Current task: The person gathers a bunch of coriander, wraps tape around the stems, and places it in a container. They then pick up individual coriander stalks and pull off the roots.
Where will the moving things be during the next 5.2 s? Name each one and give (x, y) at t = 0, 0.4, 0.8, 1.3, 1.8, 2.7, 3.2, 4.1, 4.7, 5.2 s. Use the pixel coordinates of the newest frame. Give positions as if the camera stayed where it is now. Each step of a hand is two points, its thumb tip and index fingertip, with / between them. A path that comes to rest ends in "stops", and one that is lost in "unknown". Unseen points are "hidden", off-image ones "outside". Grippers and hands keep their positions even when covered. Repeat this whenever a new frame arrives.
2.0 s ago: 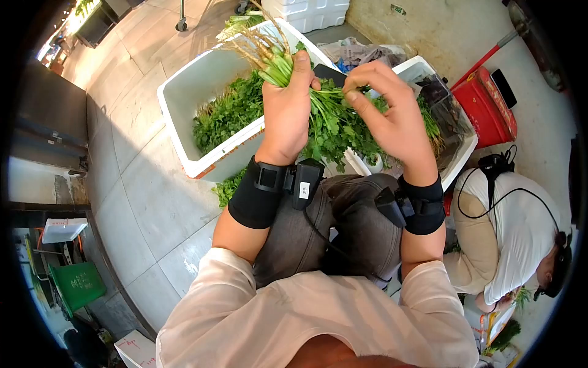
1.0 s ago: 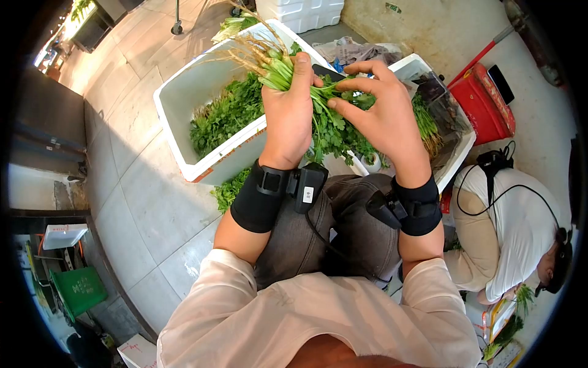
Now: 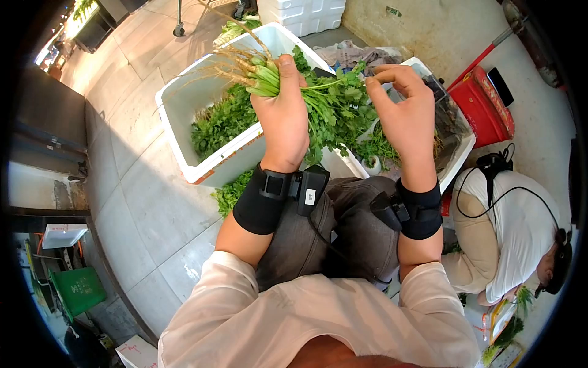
bunch of coriander with roots: (301, 92) (302, 92) (313, 93) (327, 95) (330, 95) (364, 112) (359, 105) (311, 98) (320, 102) (346, 113)
roll of clear tape: (371, 166) (371, 166) (371, 166) (371, 166) (371, 166) (371, 166) (371, 166) (371, 166) (372, 162) (376, 129)
left hand: (287, 55)/(298, 68) (278, 55)/(289, 62) (329, 64)/(334, 62) (343, 72)/(347, 61) (342, 76)/(337, 57) (378, 120)/(365, 84) (373, 114)/(365, 90) (325, 89)/(321, 96) (330, 94)/(326, 99) (363, 115)/(359, 109)
right hand: (370, 80)/(376, 78) (393, 80)/(400, 62) (330, 109)/(328, 67) (330, 97)/(328, 64) (334, 101)/(328, 67) (363, 79)/(371, 74) (355, 70)/(360, 60) (372, 98)/(370, 95) (377, 167)/(376, 157) (387, 130)/(380, 130)

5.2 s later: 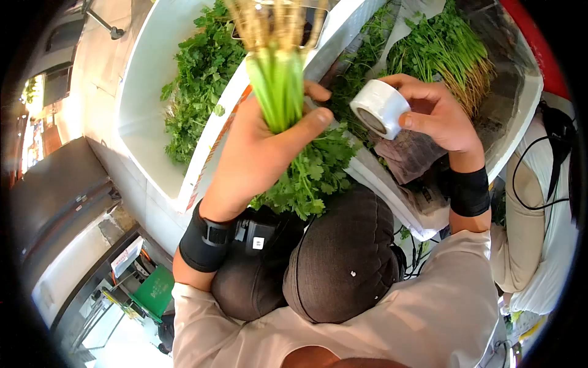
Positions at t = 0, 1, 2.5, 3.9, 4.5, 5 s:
bunch of coriander with roots: (287, 124) (319, 111) (337, 102) (358, 102) (364, 102) (367, 105)
roll of clear tape: (379, 109) (386, 106) (393, 120) (407, 98) (423, 88) (415, 97)
left hand: (330, 113)/(321, 93) (353, 100)/(344, 100) (360, 108)/(342, 63) (344, 94)/(360, 53) (349, 94)/(367, 52) (345, 105)/(366, 70)
right hand: (401, 119)/(388, 109) (382, 143)/(396, 113) (376, 118)/(370, 104) (380, 106)/(386, 75) (395, 100)/(402, 70) (392, 106)/(386, 76)

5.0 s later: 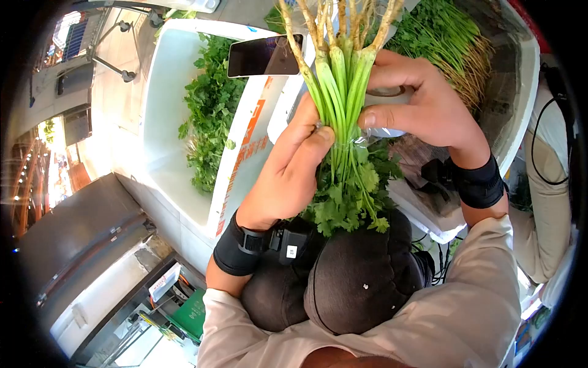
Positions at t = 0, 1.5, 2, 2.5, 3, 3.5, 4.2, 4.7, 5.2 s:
bunch of coriander with roots: (344, 124) (342, 110) (348, 123) (352, 124) (347, 127) (351, 131) (345, 123) (359, 133) (355, 135)
roll of clear tape: (386, 106) (388, 101) (395, 96) (396, 93) (402, 93) (400, 88) (405, 88) (401, 90) (395, 92)
left hand: (321, 130)/(338, 90) (335, 112)/(325, 99) (331, 110)/(331, 89) (336, 117)/(348, 101) (354, 135)/(347, 90) (336, 127)/(337, 82) (355, 134)/(343, 84) (355, 135)/(343, 77) (363, 152)/(348, 96)
right hand: (362, 121)/(353, 93) (356, 109)/(356, 83) (368, 120)/(365, 79) (369, 121)/(362, 73) (367, 124)/(366, 74) (375, 125)/(367, 67) (363, 123)/(367, 63) (373, 133)/(369, 72) (368, 138)/(365, 76)

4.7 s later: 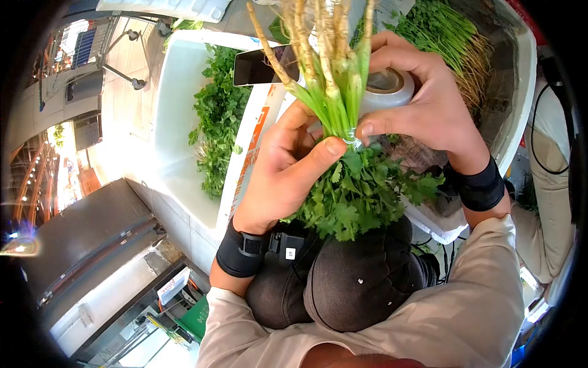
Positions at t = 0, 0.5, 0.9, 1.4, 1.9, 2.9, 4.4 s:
left hand: (342, 134)/(332, 83) (352, 150)/(338, 100) (340, 145)/(335, 97) (347, 143)/(328, 96) (348, 145)/(338, 90) (345, 140)/(340, 94) (351, 143)/(333, 101)

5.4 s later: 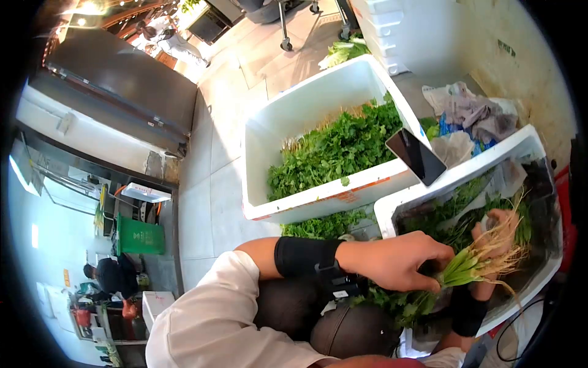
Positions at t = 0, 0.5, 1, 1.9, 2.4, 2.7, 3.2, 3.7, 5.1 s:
bunch of coriander with roots: (443, 276) (415, 211) (313, 227) (196, 260) (218, 233) (237, 182) (244, 179) (305, 152) hidden
roll of clear tape: (492, 228) hidden hidden hidden (441, 280) stops
left hand: (435, 290)/(443, 270) (421, 215)/(428, 179) (322, 217)/(324, 163) (239, 265)/(151, 196) (245, 232)/(176, 167) (228, 168)/(229, 149) (211, 162)/(234, 156) (216, 178)/(224, 173) (187, 212)/(195, 205)
right hand: (478, 228)/(492, 212) (444, 257)/(448, 242) (432, 270)/(439, 266) (170, 268)/(173, 236) (195, 220)/(201, 183) (211, 188)/(220, 129) (248, 194)/(253, 164) (284, 148)/(318, 129) (427, 290)/(436, 275)

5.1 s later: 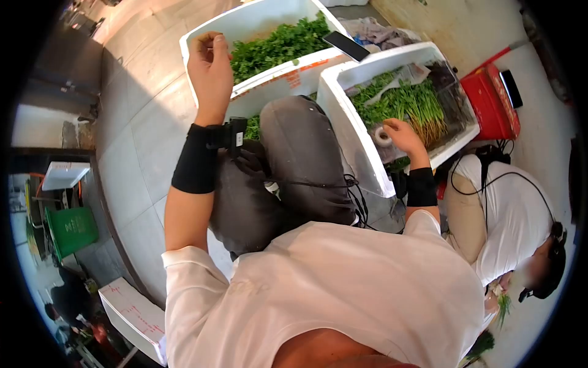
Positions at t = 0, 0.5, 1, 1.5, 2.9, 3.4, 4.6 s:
single coriander stalk: hidden hidden hidden (421, 102) (425, 95) (433, 97) (451, 73)
left hand: (222, 34)/(224, 34) (386, 11)/(387, 8) (376, 52)/(379, 55) (366, 52)/(370, 55) (393, 62)/(397, 63) (414, 45)/(421, 49) (410, 43)/(415, 46)
right hand: (383, 124)/(383, 119) (412, 95)/(408, 91) (406, 119)/(426, 112) (409, 107)/(421, 105) (425, 100)/(431, 100) (437, 104)/(440, 101) (459, 87)/(464, 84)

